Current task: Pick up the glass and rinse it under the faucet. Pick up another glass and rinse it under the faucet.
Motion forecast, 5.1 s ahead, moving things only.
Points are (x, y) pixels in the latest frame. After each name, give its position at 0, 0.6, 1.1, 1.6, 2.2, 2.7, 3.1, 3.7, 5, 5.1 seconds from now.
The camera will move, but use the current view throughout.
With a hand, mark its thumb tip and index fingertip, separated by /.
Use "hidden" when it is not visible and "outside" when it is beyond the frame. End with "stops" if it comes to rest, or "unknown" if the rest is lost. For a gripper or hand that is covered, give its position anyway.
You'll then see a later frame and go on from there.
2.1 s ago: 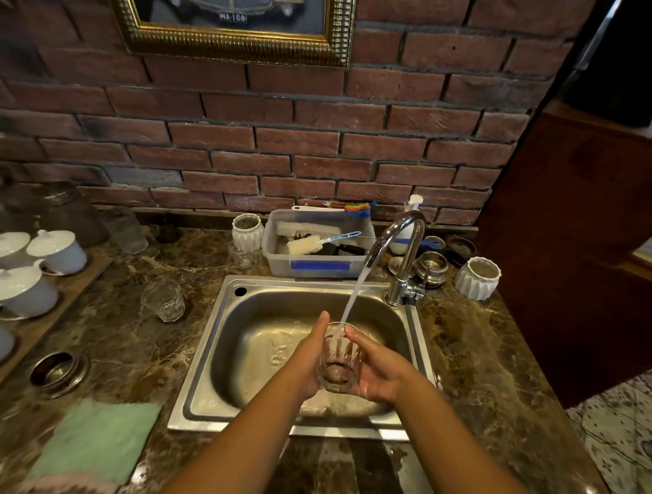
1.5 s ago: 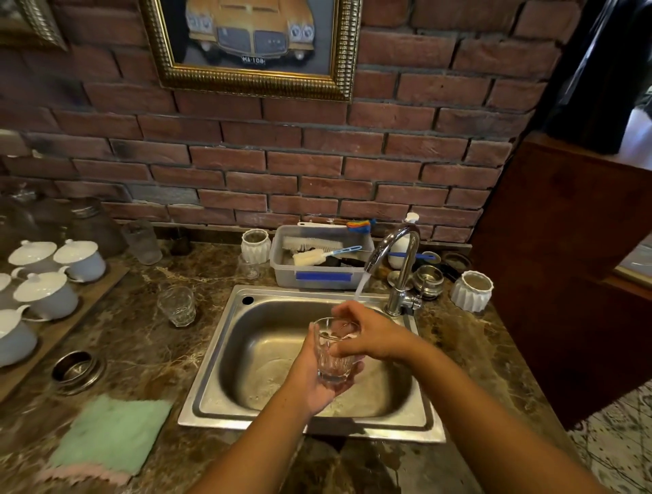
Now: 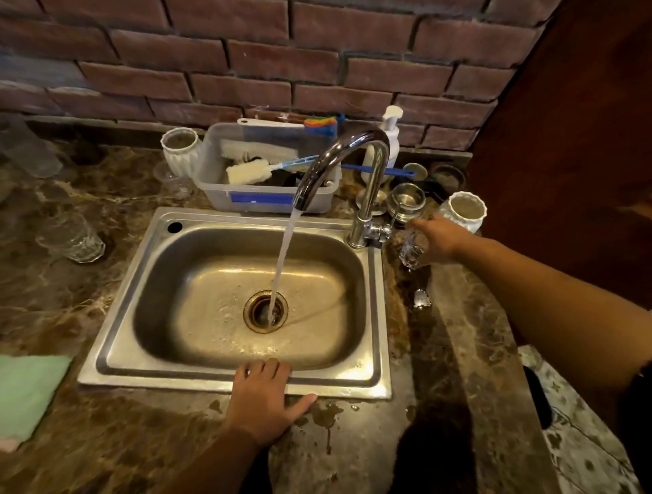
clear faceted drinking glass: (73, 237) (73, 237) (73, 237) (73, 237) (70, 241) (79, 251) (129, 269) (242, 288) (279, 273) (275, 273)
left hand: (312, 394)/(286, 384) (313, 390)/(292, 368) (211, 388)/(196, 358) (137, 384)/(132, 335) (134, 383)/(132, 331) (136, 381)/(130, 329) (150, 344)/(133, 303) (220, 260)/(258, 273) (263, 255)/(284, 272) (259, 254)/(281, 272)
right hand: (417, 265)/(408, 221) (414, 270)/(414, 228) (281, 338)/(281, 314) (90, 295)/(91, 255) (60, 257)/(42, 220) (62, 269)/(55, 225) (110, 296)/(92, 240) (226, 309)/(211, 247) (273, 259)/(291, 232) (273, 260)/(280, 239)

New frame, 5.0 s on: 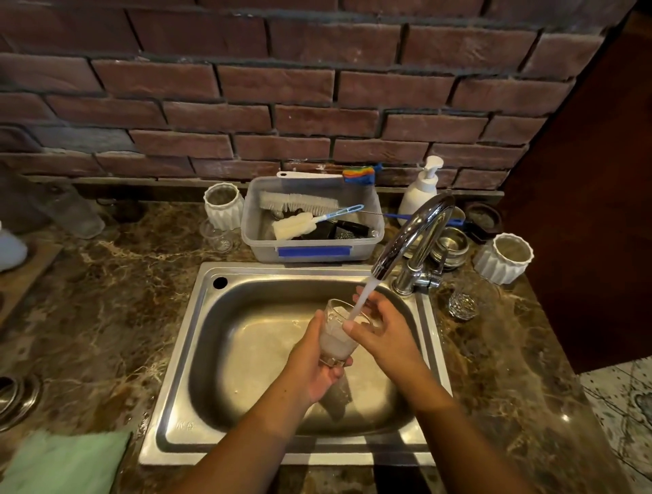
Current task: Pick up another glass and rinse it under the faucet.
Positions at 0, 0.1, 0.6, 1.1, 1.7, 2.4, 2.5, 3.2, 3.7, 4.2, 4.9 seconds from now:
clear faceted drinking glass: (340, 332) (337, 332) (342, 324) (343, 308) (347, 320) (344, 314) (343, 313) (338, 313) (341, 313) (345, 316) (347, 311)
left hand: (324, 314)/(344, 329) (320, 314)/(340, 330) (332, 293)/(332, 312) (325, 285)/(336, 291) (332, 291)/(338, 295) (332, 294)/(344, 306) (325, 285)/(336, 297) (337, 296)/(348, 307) (335, 285)/(342, 293) (329, 286)/(333, 296) (340, 299)/(351, 308)
right hand: (343, 323)/(355, 292) (343, 324)/(345, 301) (342, 333)/(337, 330) (335, 308)/(320, 304) (340, 307)/(330, 309) (327, 324)/(320, 328) (331, 312)/(322, 323) (323, 331)/(319, 330) (343, 293)/(328, 303) (341, 296)/(327, 308) (328, 312)/(328, 331)

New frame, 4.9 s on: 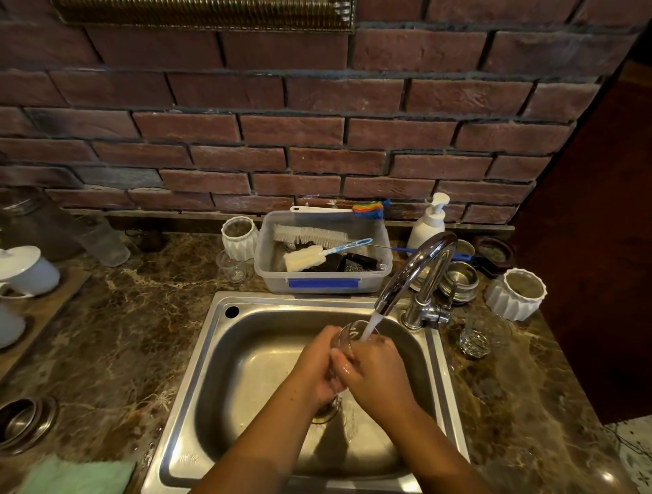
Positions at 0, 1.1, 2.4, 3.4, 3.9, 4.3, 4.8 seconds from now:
clear faceted drinking glass: (352, 345) (354, 351) (345, 347) (345, 358) (349, 361) (341, 349) (350, 355)
left hand: (346, 332)/(356, 342) (360, 329)/(360, 329) (346, 332)/(352, 345) (356, 350)/(355, 362) (343, 325)/(344, 328) (338, 343)/(345, 355) (347, 319)/(349, 322)
right hand: (333, 345)/(332, 365) (365, 335)/(343, 335) (329, 352)/(326, 358) (319, 365)/(326, 364) (350, 336)/(334, 336) (314, 363)/(317, 365) (353, 335)/(337, 335)

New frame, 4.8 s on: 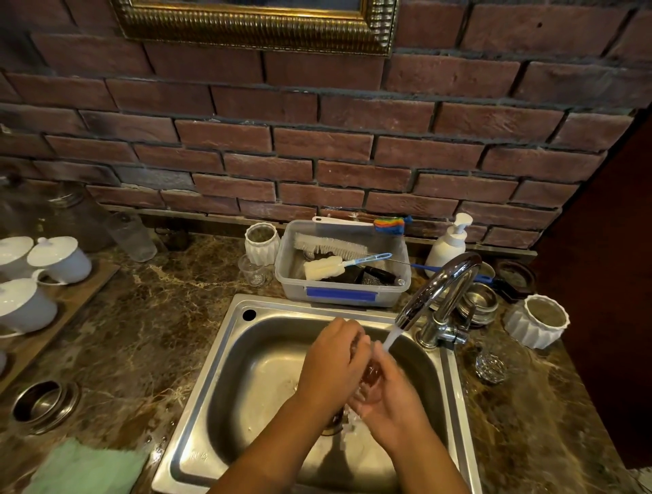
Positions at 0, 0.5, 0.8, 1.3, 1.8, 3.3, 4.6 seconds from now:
clear faceted drinking glass: (367, 367) (360, 365) (358, 360) (363, 353) (363, 352) (364, 350) (363, 357)
left hand: (366, 331)/(367, 334) (360, 357)/(371, 370) (342, 329)/(351, 342) (357, 330)/(367, 338) (344, 324)/(356, 332) (358, 329)/(369, 341) (366, 351)/(373, 361)
right hand: (371, 347)/(355, 346) (333, 377)/(337, 374) (343, 370)/(330, 360) (350, 353)/(342, 361) (355, 344)/(339, 353) (351, 350)/(347, 360) (336, 367)/(344, 364)

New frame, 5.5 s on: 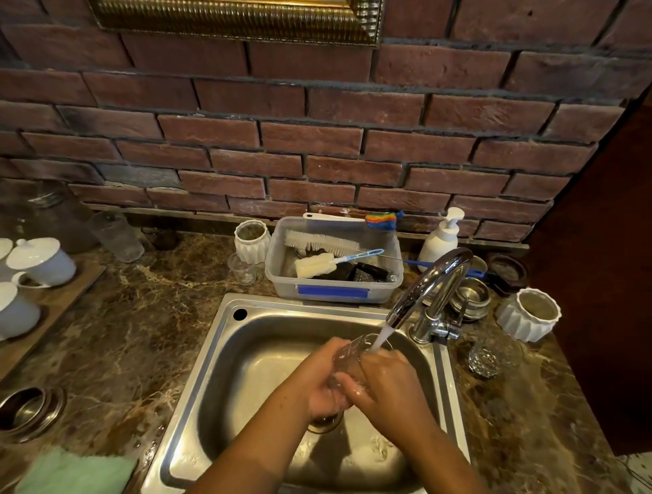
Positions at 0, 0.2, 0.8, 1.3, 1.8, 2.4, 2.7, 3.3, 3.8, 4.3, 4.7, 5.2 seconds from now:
clear faceted drinking glass: (357, 359) (358, 356) (371, 374) (368, 385) (357, 409) (351, 428) (356, 420) (355, 377) (359, 370) (360, 376) (361, 369) (345, 405)
left hand: (359, 347)/(367, 361) (344, 339)/(356, 349) (380, 349)/(377, 340) (363, 365)/(381, 377) (347, 391)/(376, 415) (347, 415)/(369, 438) (342, 404)/(365, 425) (341, 351)/(354, 363) (345, 354)/(349, 361) (345, 357)/(347, 362) (345, 357)/(346, 361) (337, 359)/(330, 351)
right hand: (339, 371)/(340, 368) (344, 356)/(341, 378) (373, 352)/(359, 352) (365, 359)/(362, 367) (359, 373)/(347, 392) (351, 389)/(330, 413) (348, 394)/(343, 393) (337, 402)/(361, 349) (343, 393)/(367, 343) (342, 401)/(363, 349) (344, 396)/(366, 346) (336, 401)/(372, 354)

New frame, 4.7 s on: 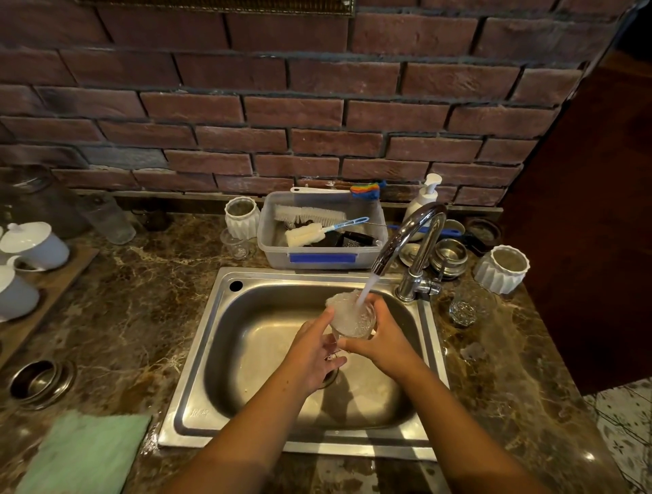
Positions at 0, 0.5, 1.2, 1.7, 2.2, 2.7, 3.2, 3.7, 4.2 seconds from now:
clear faceted drinking glass: (351, 319) (338, 350) (335, 384) (335, 398) (336, 375) (340, 396) (392, 422) (471, 382) (480, 356)
left hand: (336, 309)/(338, 315) (329, 309)/(323, 308) (321, 338)/(350, 365) (320, 347)/(351, 375) (301, 342)/(351, 357) (321, 353)/(348, 375) (357, 416)/(360, 408) (370, 464)/(340, 428) (368, 461)/(338, 428)
right hand: (337, 341)/(355, 298) (330, 342)/(361, 308) (329, 356)/(323, 374) (327, 366)/(323, 385) (317, 383)/(345, 316) (337, 429)/(320, 343) (398, 450)/(376, 382) (477, 403)/(461, 347) (485, 379)/(471, 328)

